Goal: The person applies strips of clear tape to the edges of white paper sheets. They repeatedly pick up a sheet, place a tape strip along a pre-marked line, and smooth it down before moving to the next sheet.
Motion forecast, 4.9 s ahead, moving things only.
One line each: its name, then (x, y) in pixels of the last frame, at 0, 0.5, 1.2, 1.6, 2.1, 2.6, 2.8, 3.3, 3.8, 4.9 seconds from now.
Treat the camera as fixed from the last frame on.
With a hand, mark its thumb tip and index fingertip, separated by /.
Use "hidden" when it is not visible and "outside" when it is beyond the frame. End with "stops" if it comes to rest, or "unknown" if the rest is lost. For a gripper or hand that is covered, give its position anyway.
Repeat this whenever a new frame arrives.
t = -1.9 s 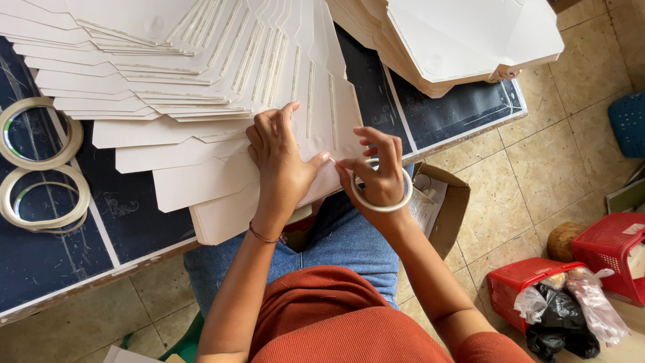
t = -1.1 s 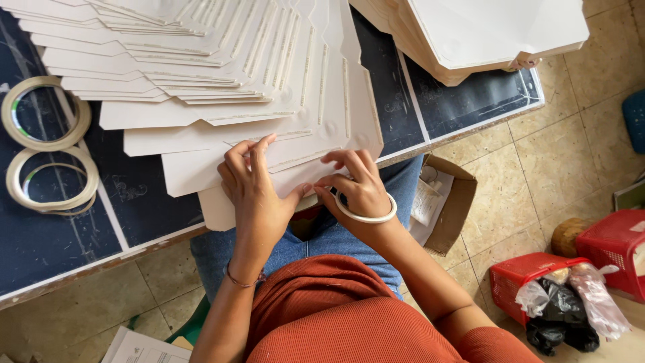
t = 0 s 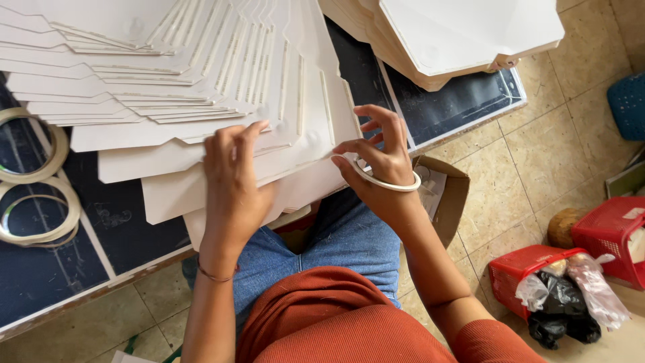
thin tape roll: (387, 171) (379, 183) (351, 215) (411, 179) (423, 181) (383, 166) (389, 170) (394, 200) (351, 211) (387, 171)
white paper sheet: (192, 192) (204, 190) (136, 129) stops
white paper sheet: hidden (208, 235) (208, 235) (208, 235) (242, 225) (207, 192) (209, 191) (163, 155) stops
white paper sheet: hidden hidden hidden hidden hidden (213, 233) (213, 233) (213, 233) (213, 233) (193, 203)
left hand: (265, 169)/(265, 123) (323, 160)/(295, 109) (289, 211)/(256, 160) (292, 207)/(262, 157) (350, 188)/(338, 143) (318, 165)/(300, 117) (322, 160)/(300, 112) (316, 161)/(296, 116) (294, 209)/(260, 162) (311, 186)/(286, 131)
right hand: (334, 153)/(339, 152) (334, 162)/(339, 162) (294, 201)/(300, 200) (361, 164)/(371, 164) (365, 159)/(376, 158) (335, 152)/(342, 154) (341, 148)/(346, 148) (338, 186)/(342, 185) (302, 201)/(304, 199) (337, 155)/(343, 156)

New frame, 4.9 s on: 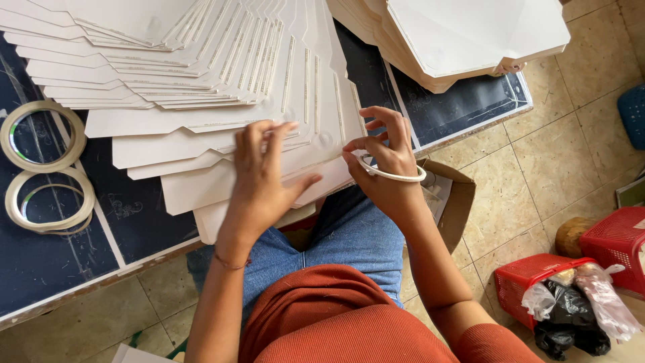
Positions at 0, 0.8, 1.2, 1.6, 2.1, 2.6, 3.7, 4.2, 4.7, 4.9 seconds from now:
thin tape roll: (392, 167) (390, 200) (354, 211) (405, 187) (416, 177) (391, 167) (354, 214) (418, 171) (418, 172) (387, 165)
white paper sheet: (207, 187) (183, 156) (183, 156) (183, 156) (183, 156) (183, 156) (183, 156) (183, 156) (183, 156) hidden
white paper sheet: (212, 222) (212, 222) (212, 222) (212, 222) (212, 222) (207, 186) (195, 188) stops
white paper sheet: hidden hidden hidden hidden hidden (212, 222) (212, 222) (212, 222) (234, 209) (202, 185)
left hand: (317, 182)/(295, 127) (330, 159)/(300, 105) (291, 205)/(258, 151) (299, 206)/(264, 155) (369, 186)/(325, 133) (317, 155)/(301, 117) (296, 206)/(262, 154) (302, 204)/(266, 140) (306, 156)/(302, 154) (287, 154)/(292, 124)
right hand: (344, 151)/(349, 152) (345, 173)/(345, 173) (302, 198)/(305, 199) (354, 172)/(363, 167) (367, 157)/(380, 158) (343, 151)/(349, 149) (302, 199)/(309, 198) (367, 164)/(379, 164) (366, 150)/(378, 150) (342, 148)/(348, 146)

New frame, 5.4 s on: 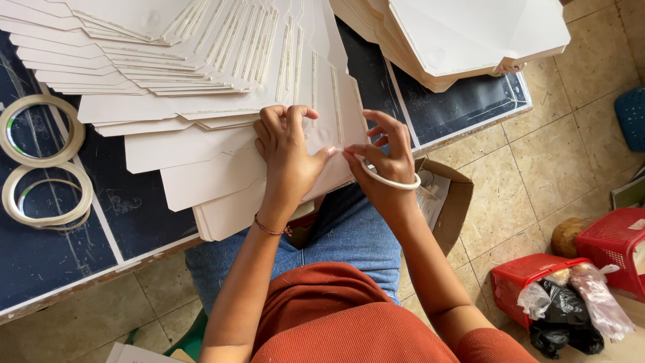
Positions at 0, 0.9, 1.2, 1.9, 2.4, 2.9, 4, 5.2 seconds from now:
thin tape roll: (390, 173) (354, 209) (421, 170) (408, 169) (396, 167) (405, 203) (419, 171) (387, 170)
white paper sheet: (217, 179) (182, 187) (182, 187) (182, 187) hidden hidden hidden hidden
white paper sheet: (232, 214) (232, 214) (232, 214) (195, 198) (213, 178) (206, 184) (206, 184) hidden
white paper sheet: hidden hidden hidden hidden (224, 218) (224, 218) (224, 218) (211, 178)
left hand: (331, 154)/(311, 122) (298, 203)/(266, 167) (301, 203)/(269, 167) (258, 150)/(260, 147) (325, 156)/(306, 113) (332, 156)/(307, 116) (300, 204)/(262, 155) (325, 157)/(303, 113)
right hand: (346, 148)/(350, 149) (308, 192)/(312, 194) (370, 157)/(380, 157) (354, 143)/(366, 143) (347, 143)/(352, 143) (358, 173)/(362, 171) (369, 158)/(380, 160) (345, 150)/(350, 151)

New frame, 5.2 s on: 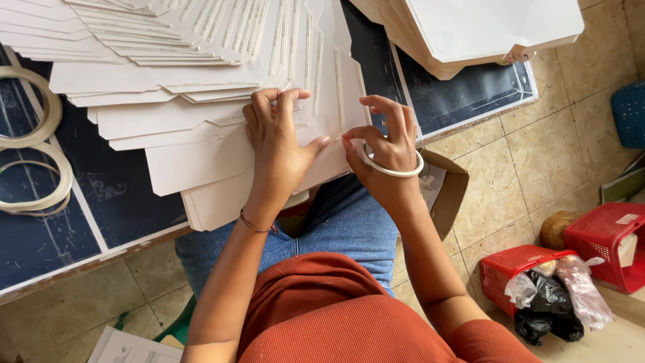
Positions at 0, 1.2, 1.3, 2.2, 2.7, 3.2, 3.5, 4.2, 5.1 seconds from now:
thin tape roll: (391, 160) (395, 186) (426, 169) (400, 162) (392, 176) (364, 203) (352, 207) (421, 164) (386, 161)
white paper sheet: (204, 164) (181, 172) (181, 172) (181, 172) hidden hidden hidden hidden hidden
white paper sheet: (219, 204) (219, 204) (219, 204) (182, 173) (207, 170) (160, 134) stops
white paper sheet: hidden hidden hidden hidden (205, 220) (205, 220) (205, 220) (205, 220) (197, 165)
left hand: (326, 144)/(304, 97) (296, 193)/(266, 148) (297, 193)/(267, 148) (263, 168)/(263, 108) (333, 152)/(318, 94) (300, 173)/(279, 117) (295, 193)/(263, 139) (341, 172)/(319, 109) (324, 147)/(307, 92)
right hand: (348, 138)/(353, 139) (346, 165)/(346, 164) (373, 151)/(384, 152) (348, 138)/(355, 137) (345, 152)/(350, 154) (311, 191)/(312, 186) (302, 187)/(306, 186) (373, 149)/(387, 149) (345, 140)/(351, 140)

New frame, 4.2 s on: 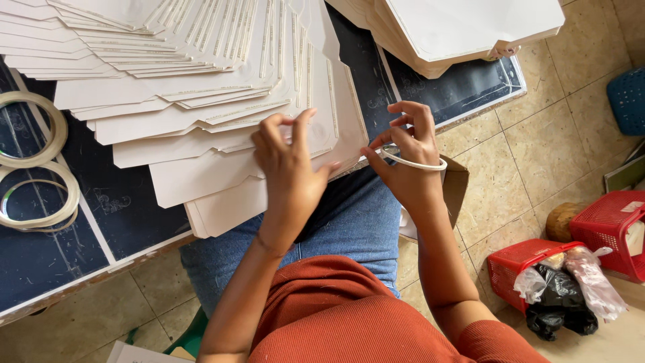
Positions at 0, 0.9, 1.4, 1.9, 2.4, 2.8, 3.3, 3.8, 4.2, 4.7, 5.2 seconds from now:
thin tape roll: (412, 158) (377, 157) (378, 181) (334, 192) (402, 158) (410, 160) (377, 155) (388, 187) (345, 196) (396, 175) (404, 169)
white paper sheet: (230, 209) (198, 170) (164, 142) stops
white paper sheet: hidden (200, 210) (200, 210) (200, 210) (200, 210) (209, 202) (179, 169) (175, 177) stops
left hand: (335, 171)/(310, 111) (318, 148)/(298, 96) (304, 149)/(285, 101) (281, 191)/(246, 144) (289, 189)/(263, 143) (293, 166)/(298, 141) (307, 150)/(290, 121) (315, 150)/(283, 127) (282, 198)/(255, 159) (288, 197)/(253, 155) (362, 184)/(325, 132)
right hand: (365, 147)/(378, 146) (336, 139)/(343, 139) (327, 168)/(330, 164) (286, 183)/(292, 185) (349, 146)/(362, 146) (354, 132)/(368, 134) (327, 141)/(333, 141) (336, 164)/(341, 162) (293, 194)/(295, 191) (342, 160)/(353, 157) (354, 147)/(368, 147)

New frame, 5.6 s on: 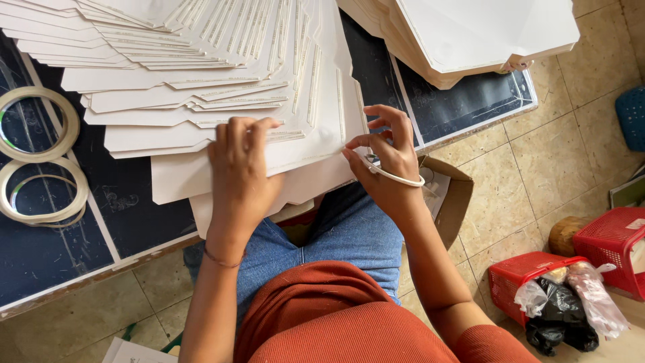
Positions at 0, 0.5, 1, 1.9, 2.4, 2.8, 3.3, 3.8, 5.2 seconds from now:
thin tape roll: (394, 171) (390, 182) (360, 207) (410, 174) (393, 170) (396, 170) (407, 204) (348, 208) (396, 166)
white paper sheet: (192, 174) (211, 173) (195, 177) (195, 177) hidden hidden hidden hidden hidden
white paper sheet: hidden (220, 216) (220, 216) (220, 216) (191, 182) (210, 176) (187, 192) stops
white paper sheet: hidden hidden hidden hidden hidden (214, 221) (214, 221) (214, 221) (176, 182)
left hand: (277, 160)/(274, 127) (331, 157)/(306, 113) (294, 190)/(267, 136) (330, 188)/(291, 123) (258, 144)/(270, 117) (326, 159)/(299, 106) (329, 158)/(300, 102) (293, 204)/(253, 150) (251, 141)/(264, 130)
right hand: (344, 146)/(353, 147) (345, 156)/(349, 159) (305, 199)/(310, 196) (365, 160)/(379, 162) (345, 148)/(352, 147) (350, 144)/(354, 144) (355, 173)/(361, 173) (300, 196)/(306, 196) (349, 141)/(358, 141)

